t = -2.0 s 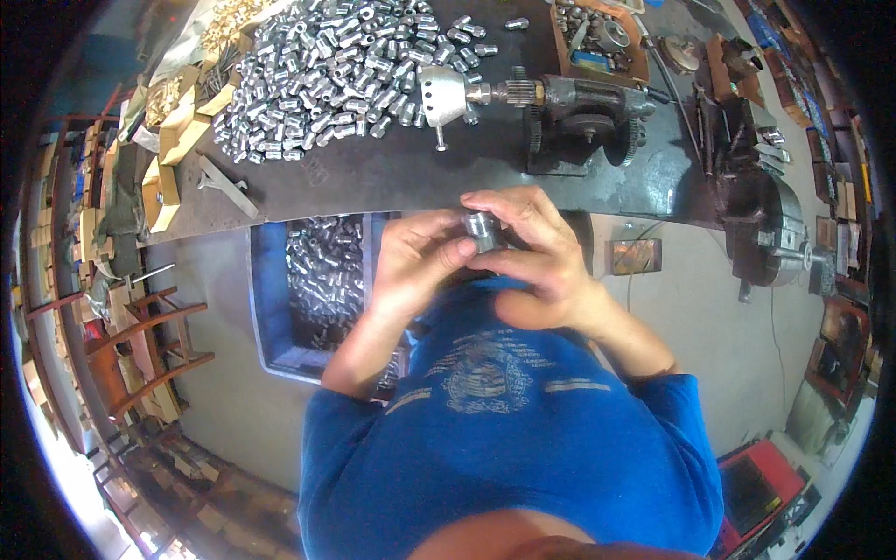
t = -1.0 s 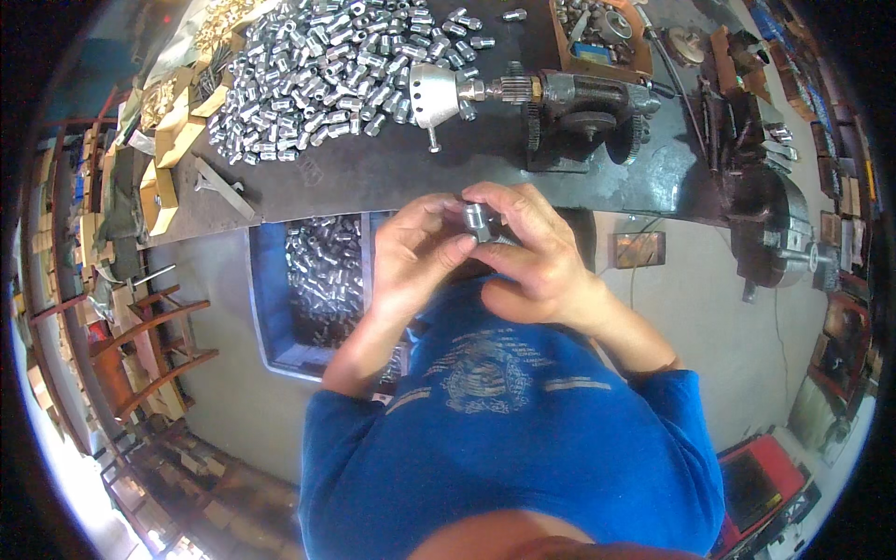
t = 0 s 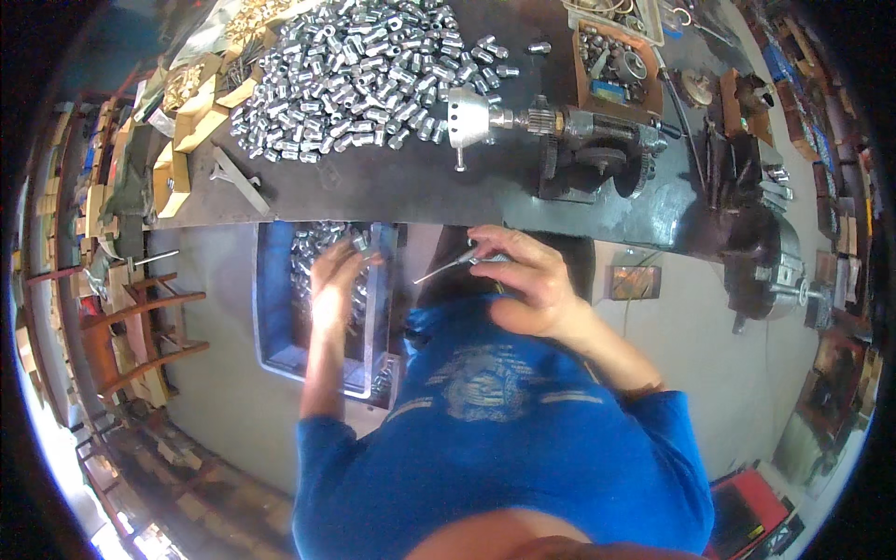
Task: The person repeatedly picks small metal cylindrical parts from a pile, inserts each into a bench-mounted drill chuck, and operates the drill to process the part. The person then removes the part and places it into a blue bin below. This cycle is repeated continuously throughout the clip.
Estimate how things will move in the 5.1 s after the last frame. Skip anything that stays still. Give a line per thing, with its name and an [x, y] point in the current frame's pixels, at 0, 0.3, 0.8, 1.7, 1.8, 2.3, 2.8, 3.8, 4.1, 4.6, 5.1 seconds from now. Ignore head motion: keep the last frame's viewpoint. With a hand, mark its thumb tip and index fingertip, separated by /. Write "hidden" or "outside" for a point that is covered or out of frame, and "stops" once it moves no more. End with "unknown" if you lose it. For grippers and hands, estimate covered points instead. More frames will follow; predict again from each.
small silver metal fitting: hidden hidden hidden [456, 111] [456, 111] [457, 114] [455, 116] [457, 116] [453, 115] [444, 117] [397, 156]
black hand crank handle: [671, 132] [671, 132] [671, 132] [679, 162] [684, 144] [662, 170] [707, 155] [677, 109] [706, 168] [669, 115] [657, 205]
silver drill chuck: [469, 116] [469, 116] [469, 116] [469, 116] [465, 119] [489, 113] [416, 136] [470, 118] [407, 139] [479, 115] [469, 119]
left hand: [357, 258]/[361, 245] [323, 270]/[312, 255] [467, 122]/[463, 114] [443, 112]/[456, 104] [448, 115]/[457, 106] [460, 123]/[467, 106] [454, 118]/[462, 109] [462, 107]/[472, 117] [452, 103]/[464, 127] [439, 98]/[450, 132] [379, 172]/[395, 150]
right hand: [504, 300]/[484, 270] [503, 294]/[483, 269] [531, 294]/[514, 266] [697, 161]/[690, 156] [699, 134]/[691, 123] [673, 137]/[663, 136] [734, 131]/[722, 132] [692, 86]/[679, 85] [737, 145]/[723, 150] [673, 98]/[664, 103] [684, 185]/[674, 186]

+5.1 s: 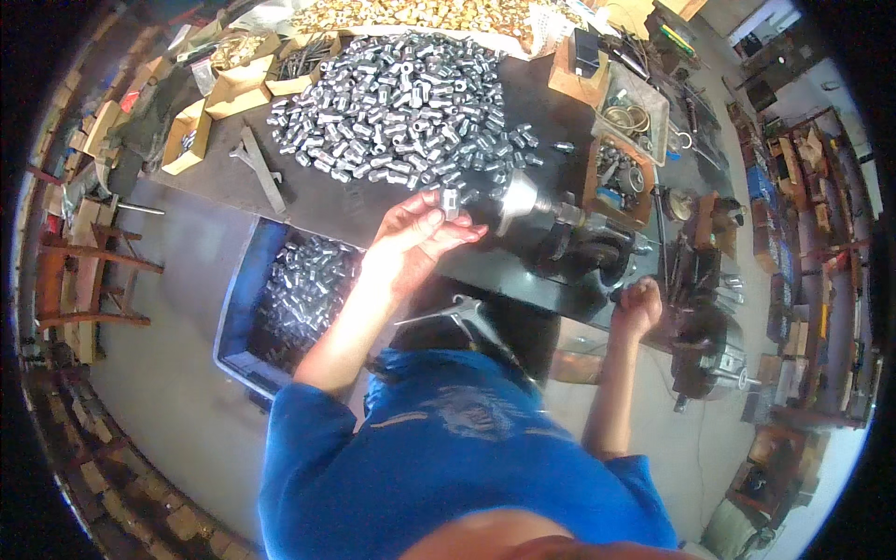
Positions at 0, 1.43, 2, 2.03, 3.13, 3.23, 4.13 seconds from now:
small silver metal fitting: [451, 204] [400, 193] hidden hidden hidden hidden hidden
black hand crank handle: [634, 294] [633, 277] [632, 273] [634, 274] [639, 284] [639, 290] [646, 256]
left hand: [432, 213]/[449, 199] [381, 215]/[393, 185] [338, 260]/[336, 248] [363, 256]/[362, 243] [496, 189]/[504, 178] [496, 190]/[506, 177] [502, 195]/[509, 180]
right hand: [652, 283]/[644, 283] [644, 261]/[638, 259] [637, 266]/[632, 259] [637, 266]/[632, 259] [648, 271]/[642, 270] [650, 277]/[644, 275] [647, 229]/[637, 224]

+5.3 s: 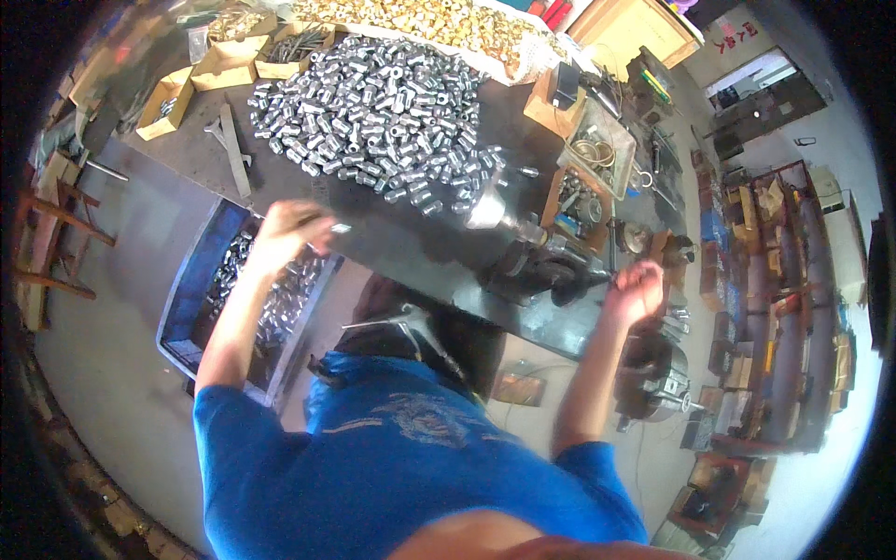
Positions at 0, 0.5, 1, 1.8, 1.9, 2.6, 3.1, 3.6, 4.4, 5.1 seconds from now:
small silver metal fitting: hidden hidden [436, 203] [465, 196] [469, 194] [468, 202] [466, 198] [467, 197] [467, 200] [456, 198]
black hand crank handle: [634, 281] [593, 301] [591, 299] [591, 302] [592, 305] [601, 323] [637, 290] [594, 289] [606, 264] [593, 291]
left hand: [332, 223]/[335, 225] [230, 301]/[226, 294] [423, 207]/[423, 200] [455, 197]/[465, 185] [464, 197]/[472, 186] [468, 198]/[467, 204] [465, 209]/[476, 194] [467, 208]/[478, 195] [475, 192]/[467, 209] [457, 198]/[461, 195]
right hand: [649, 271]/[641, 267] [601, 287]/[594, 287] [600, 287]/[592, 285] [600, 290]/[592, 287] [599, 290]/[593, 288] [614, 307]/[604, 308] [649, 280]/[638, 279] [598, 265]/[591, 256] [607, 250]/[599, 247] [600, 272]/[591, 274]

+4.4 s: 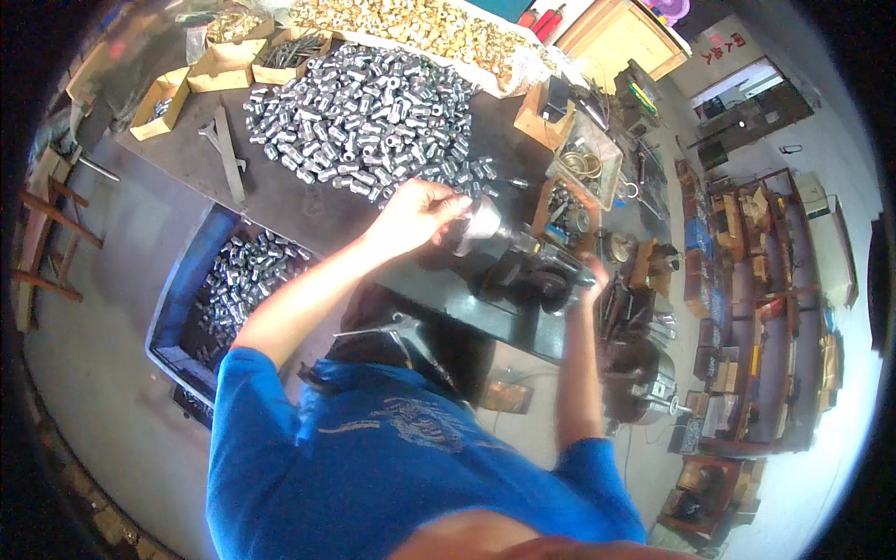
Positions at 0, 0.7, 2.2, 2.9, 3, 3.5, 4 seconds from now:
small silver metal fitting: [458, 211] [448, 209] [458, 292] [372, 270] [304, 277] hidden hidden
black hand crank handle: [591, 272] [578, 299] [564, 334] stops
left hand: [466, 203]/[458, 219] [449, 209]/[452, 206] [451, 304]/[465, 290] [367, 286]/[378, 272] [307, 292]/[310, 281] [362, 248]/[366, 228] [432, 233]/[434, 224]
right hand: [592, 258]/[584, 256] [585, 280]/[576, 282] [459, 351]/[461, 312] [462, 355]/[460, 324] [459, 362]/[455, 334] [445, 371]/[438, 346] [488, 381]/[482, 358]

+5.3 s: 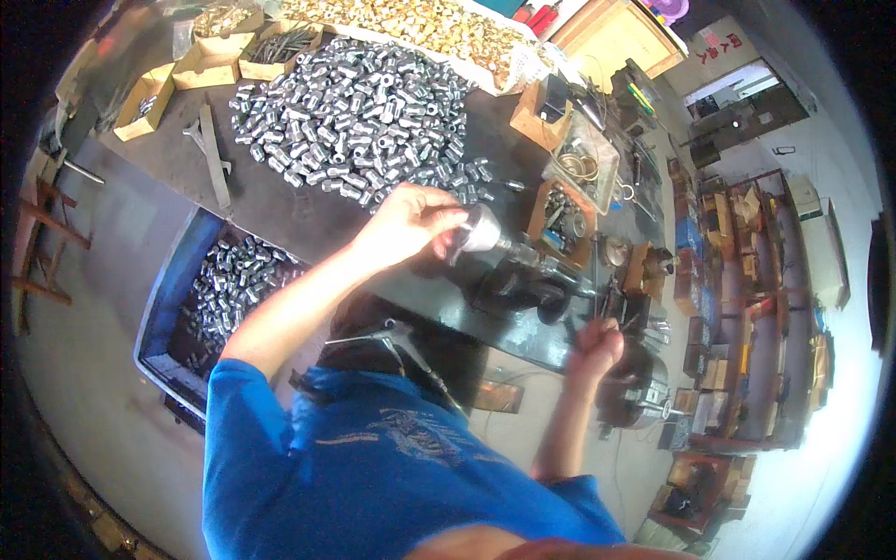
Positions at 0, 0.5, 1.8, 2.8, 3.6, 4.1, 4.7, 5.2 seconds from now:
small silver metal fitting: [459, 224] [462, 221] [452, 221] [415, 230] hidden hidden hidden hidden
black hand crank handle: [599, 337] [599, 280] [588, 340] [569, 318] [566, 324] [568, 323] [569, 324] [592, 340]
silver drill chuck: [480, 230] [481, 224] [472, 229] [469, 224] [459, 223] [459, 223] [472, 227] [476, 228]
left hand: [464, 216]/[463, 227] [459, 225]/[470, 211] [454, 220]/[455, 213] [434, 264]/[418, 207] [252, 302]/[241, 285] [463, 246]/[460, 231] [445, 219]/[451, 209] [454, 222]/[463, 215]
right hand: [610, 326]/[605, 331] [601, 267]/[597, 265] [600, 329]/[593, 332] [578, 307]/[572, 309] [574, 310]/[569, 312] [575, 309]/[569, 313] [578, 309]/[572, 313] [604, 326]/[596, 331]

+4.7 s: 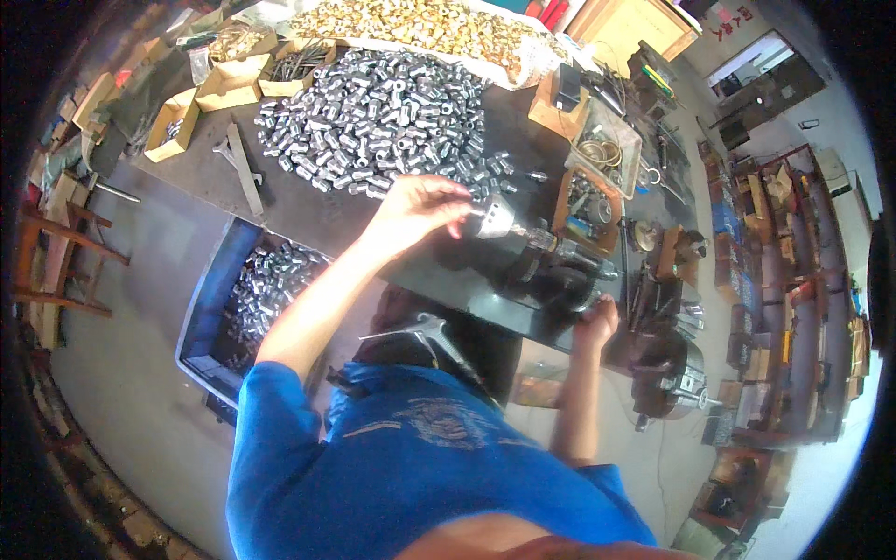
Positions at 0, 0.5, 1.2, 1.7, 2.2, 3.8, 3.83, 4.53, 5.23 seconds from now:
small silver metal fitting: [472, 210] [472, 208] [474, 209] [473, 210] [472, 208] [444, 246] [445, 245] hidden hidden
black hand crank handle: [599, 309] [621, 324] [645, 285] [602, 307] [644, 263] [600, 306] stops
left hand: [461, 210]/[468, 201] [470, 212]/[478, 205] [473, 216]/[481, 205] [473, 217]/[483, 204] [478, 193]/[468, 219] [454, 258]/[449, 226] [456, 258]/[451, 226] [289, 290]/[285, 273] [427, 230]/[419, 222]
right hand: [608, 295]/[602, 298] [632, 310]/[625, 315] [657, 271]/[651, 277] [606, 288]/[602, 287] [650, 249]/[645, 253] [607, 293]/[602, 294] stops

